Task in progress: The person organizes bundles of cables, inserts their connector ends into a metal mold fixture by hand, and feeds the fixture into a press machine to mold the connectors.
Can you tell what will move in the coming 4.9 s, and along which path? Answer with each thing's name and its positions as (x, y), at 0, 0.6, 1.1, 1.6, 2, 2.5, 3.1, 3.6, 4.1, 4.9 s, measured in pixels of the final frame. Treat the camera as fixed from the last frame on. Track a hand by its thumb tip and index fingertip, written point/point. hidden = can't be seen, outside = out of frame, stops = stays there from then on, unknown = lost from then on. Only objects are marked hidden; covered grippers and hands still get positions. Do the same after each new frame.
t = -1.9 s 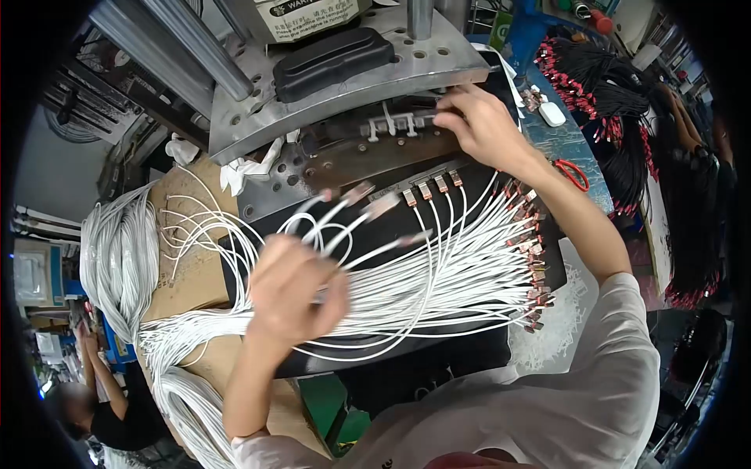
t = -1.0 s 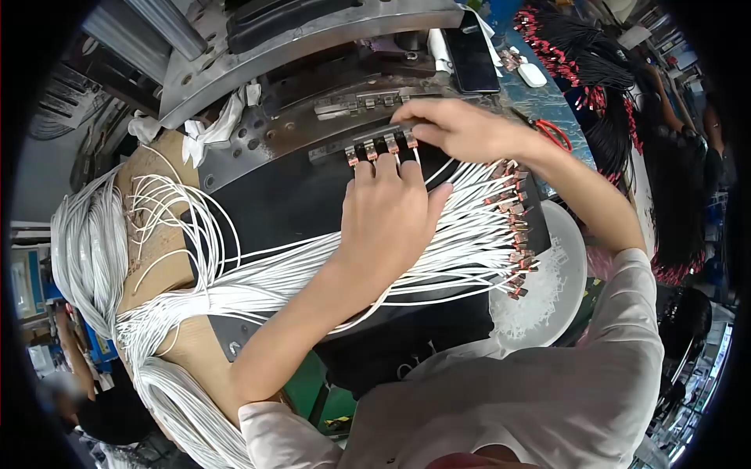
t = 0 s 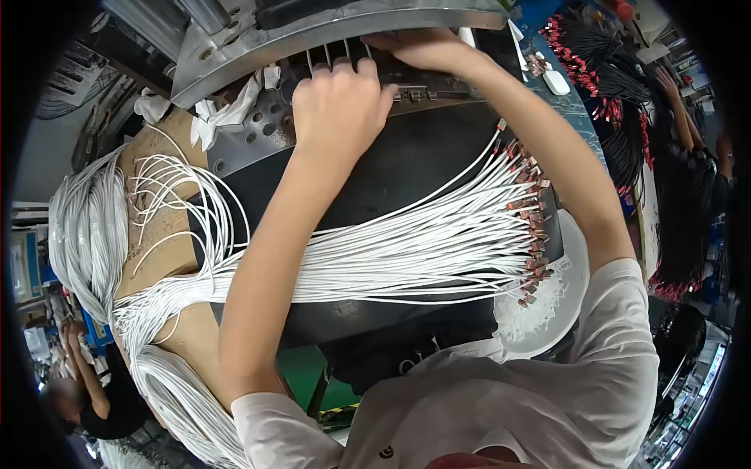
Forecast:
metal mold fixture bar: (406, 94) (406, 94) (406, 94) (406, 94) (406, 94) (406, 94) (406, 94) (406, 94) (404, 108) (402, 117)
bunch of four white USB cables: (337, 94) (342, 163) (342, 163) (335, 184) (249, 154) stops
bunch of four white USB cables: hidden hidden hidden hidden (408, 197) (335, 179) (457, 192) (407, 251) (412, 239) (410, 235)
left hand: (386, 95)/(359, 82) (316, 333)/(325, 318) (320, 332)/(325, 321) (340, 205)/(354, 176) (334, 275)/(331, 234) (214, 201)/(219, 190) (431, 227)/(441, 217) (448, 172)/(459, 175) (433, 186)/(431, 176) (429, 177)/(422, 175)
right hand: (376, 40)/(372, 18) (502, 286)/(477, 274) (497, 279)/(470, 271) (460, 346)/(400, 305) (490, 190)/(498, 168) (432, 216)/(420, 207) (563, 146)/(547, 145) (440, 110)/(436, 88) (428, 130)/(429, 131) (430, 128)/(418, 139)

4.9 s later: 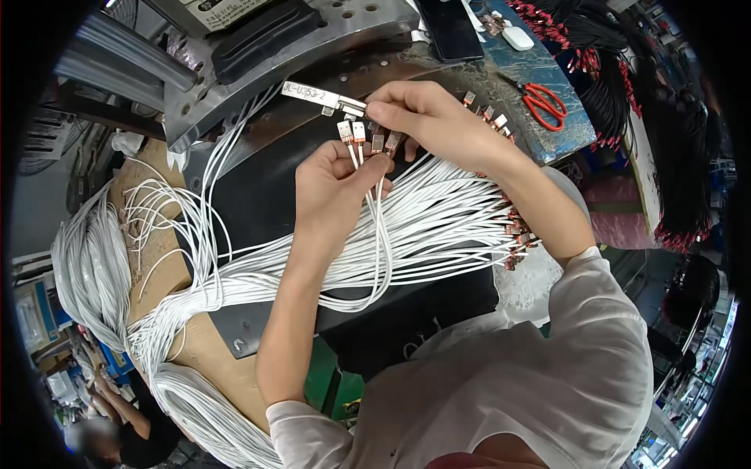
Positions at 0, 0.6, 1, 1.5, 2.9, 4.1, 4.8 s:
metal mold fixture bar: (343, 103) (357, 105) (355, 129) (369, 122) (366, 126) (309, 58) hidden
metal mold fixture bar: hidden hidden hidden hidden (335, 107) (330, 88) (330, 88)
bunch of four white USB cables: (212, 170) (212, 170) (212, 170) (212, 170) (200, 242) (170, 196) hidden
bunch of four white USB cables: (378, 217) (389, 223) (390, 229) (408, 225) (420, 191) (356, 127) (317, 127)
left hand: (382, 156)/(377, 155) (366, 149)/(369, 153) (364, 152)/(375, 155) (371, 163)/(376, 158) (215, 253)/(218, 261) (411, 134)/(379, 128) (317, 60)/(297, 64)
right hand: (370, 107)/(366, 120) (381, 136)/(372, 122) (380, 153)/(367, 134) (387, 144)/(376, 121) (375, 88)/(387, 76) (352, 46)/(341, 41) outside

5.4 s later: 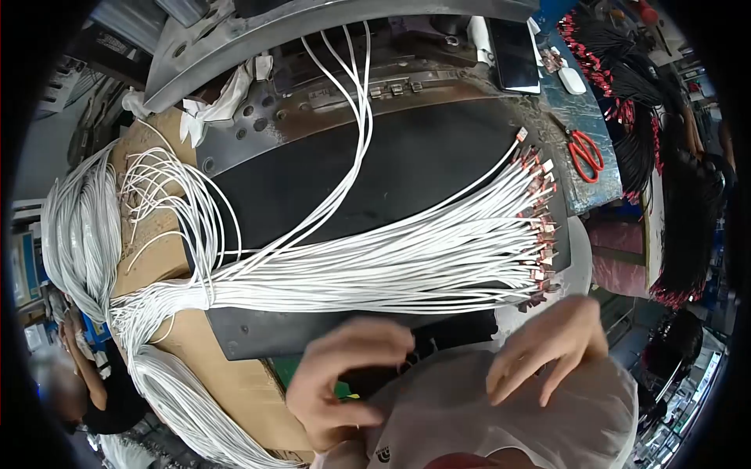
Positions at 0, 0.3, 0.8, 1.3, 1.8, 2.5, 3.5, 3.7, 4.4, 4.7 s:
metal mold fixture bar: (375, 90) (375, 90) (375, 90) (375, 90) (375, 90) (375, 90) (375, 90) (389, 106) (393, 108) (401, 112)
bunch of four white USB cables: (360, 147) (360, 147) (360, 147) (360, 170) (238, 147) stops
bunch of four white USB cables: hidden hidden hidden hidden (411, 234) (448, 176) (417, 270) (423, 266) (433, 256) (437, 254)
left hand: (389, 397)/(390, 328) (312, 339)/(326, 319) (317, 332)/(326, 316) (392, 219)/(387, 196) (335, 298)/(321, 272) (289, 223)/(291, 220) (430, 183)/(438, 182) (435, 193)/(439, 185) (444, 191)/(439, 179) (439, 187)/(437, 182)
right hand: (527, 392)/(483, 381) (494, 294)/(480, 280) (506, 284)/(479, 272) (450, 419)/(416, 399) (479, 168)/(478, 149) (567, 179)/(556, 169) (427, 105)/(435, 76) (427, 131)/(427, 100) (444, 133)/(427, 142) (451, 143)/(434, 143)

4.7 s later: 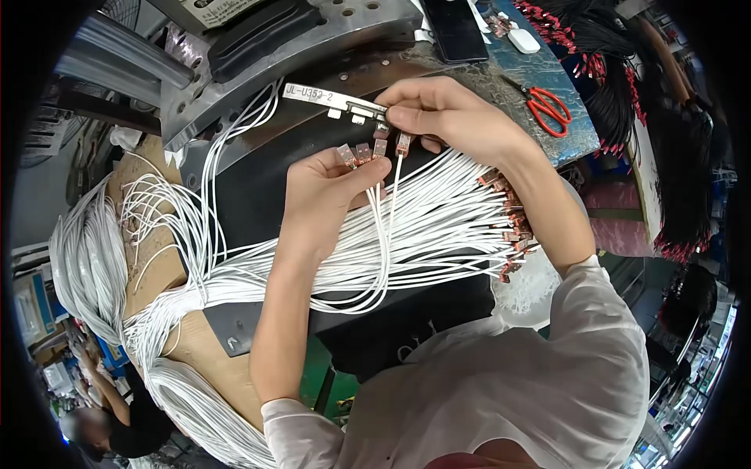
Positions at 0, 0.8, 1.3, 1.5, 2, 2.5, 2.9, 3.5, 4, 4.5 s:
metal mold fixture bar: (347, 103) (360, 141) (361, 131) (367, 129) (376, 126) (376, 126) (376, 126) (297, 38) hidden hidden
bunch of four white USB cables: (212, 155) (212, 155) (212, 155) (212, 155) (212, 150) (201, 225) (159, 208) hidden hidden hidden
bunch of four white USB cables: (384, 223) (392, 229) (406, 212) (404, 203) (404, 203) (404, 203) (404, 203) (319, 107) (300, 132) (213, 185)
translucent plastic sprue: hidden hidden hidden hidden hidden (353, 84) (525, 212) hidden hidden hidden
left hand: (383, 162)/(382, 158) (380, 160)/(377, 165) (320, 142)/(298, 159) (329, 144)/(307, 133) (310, 59)/(292, 52) (171, 228)/(168, 224) (328, 259)/(309, 219) (349, 87)/(333, 94) (312, 59)/(292, 66) (342, 389)/(370, 329)
right hand: (384, 119)/(374, 123) (391, 164)/(377, 140) (393, 136)/(381, 115) (378, 101)/(366, 77) (322, 9)/outside (402, 68)/(398, 51) (457, 124)/(444, 103) (329, 14)/(324, 7) outside (491, 364)/(441, 349)

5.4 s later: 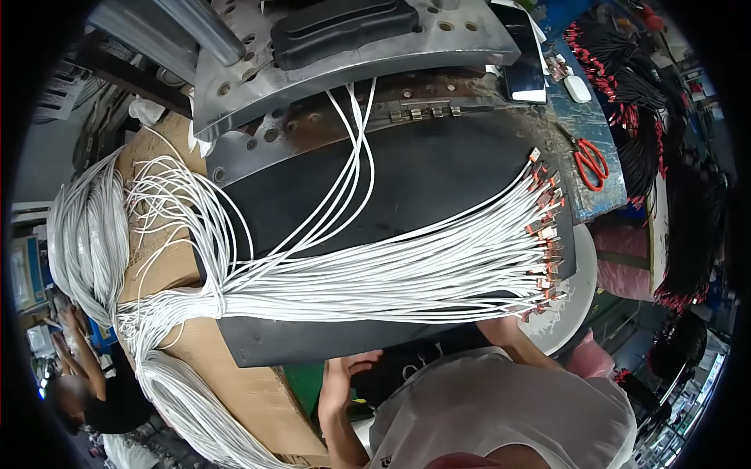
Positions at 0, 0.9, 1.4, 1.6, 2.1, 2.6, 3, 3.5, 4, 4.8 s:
metal mold fixture bar: (413, 113) (413, 113) (413, 113) (413, 113) (413, 113) (408, 115) (419, 117) (419, 123) (428, 129) (429, 151)
bunch of four white USB cables: hidden hidden (401, 235) (386, 167) (506, 252) (431, 272) (436, 261) (437, 265) (439, 265) (453, 262)
left hand: (346, 351)/(356, 342) (370, 282)/(362, 252) (342, 242)/(340, 231) (237, 205)/(254, 206) (557, 227)/(548, 238) (454, 210)/(456, 200) (456, 202)/(451, 193) (442, 187)/(437, 190) (442, 192)/(440, 199) (437, 204)/(424, 186)

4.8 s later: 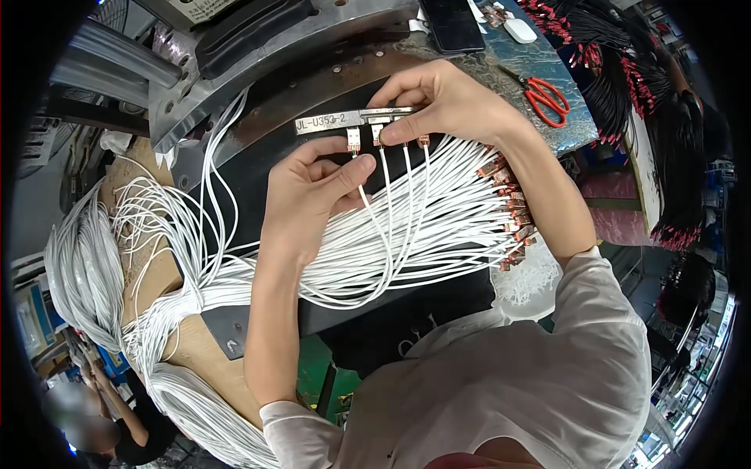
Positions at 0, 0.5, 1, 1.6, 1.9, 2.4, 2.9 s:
metal mold fixture bar: (364, 117) (355, 116) (372, 109) (372, 109) (372, 109) (343, 119) hidden
bunch of four white USB cables: (211, 176) (211, 176) (212, 153) (287, 213) (175, 188) (147, 207) hidden
bunch of four white USB cables: (398, 217) (403, 192) (403, 192) (403, 192) (403, 192) (373, 198) (303, 124)
translucent plastic sprue: hidden hidden hidden (335, 73) (522, 160) hidden hidden
left hand: (367, 161)/(357, 149) (325, 144)/(315, 152) (280, 74)/(278, 45) (337, 219)/(330, 222) (114, 247)/(118, 230) (436, 192)/(394, 178) (311, 65)/(292, 67)
right hand: (384, 139)/(374, 115) (369, 99)/(356, 76) outside (377, 58)/(370, 47) (495, 127)/(488, 122) (388, 102)/(368, 99) outside

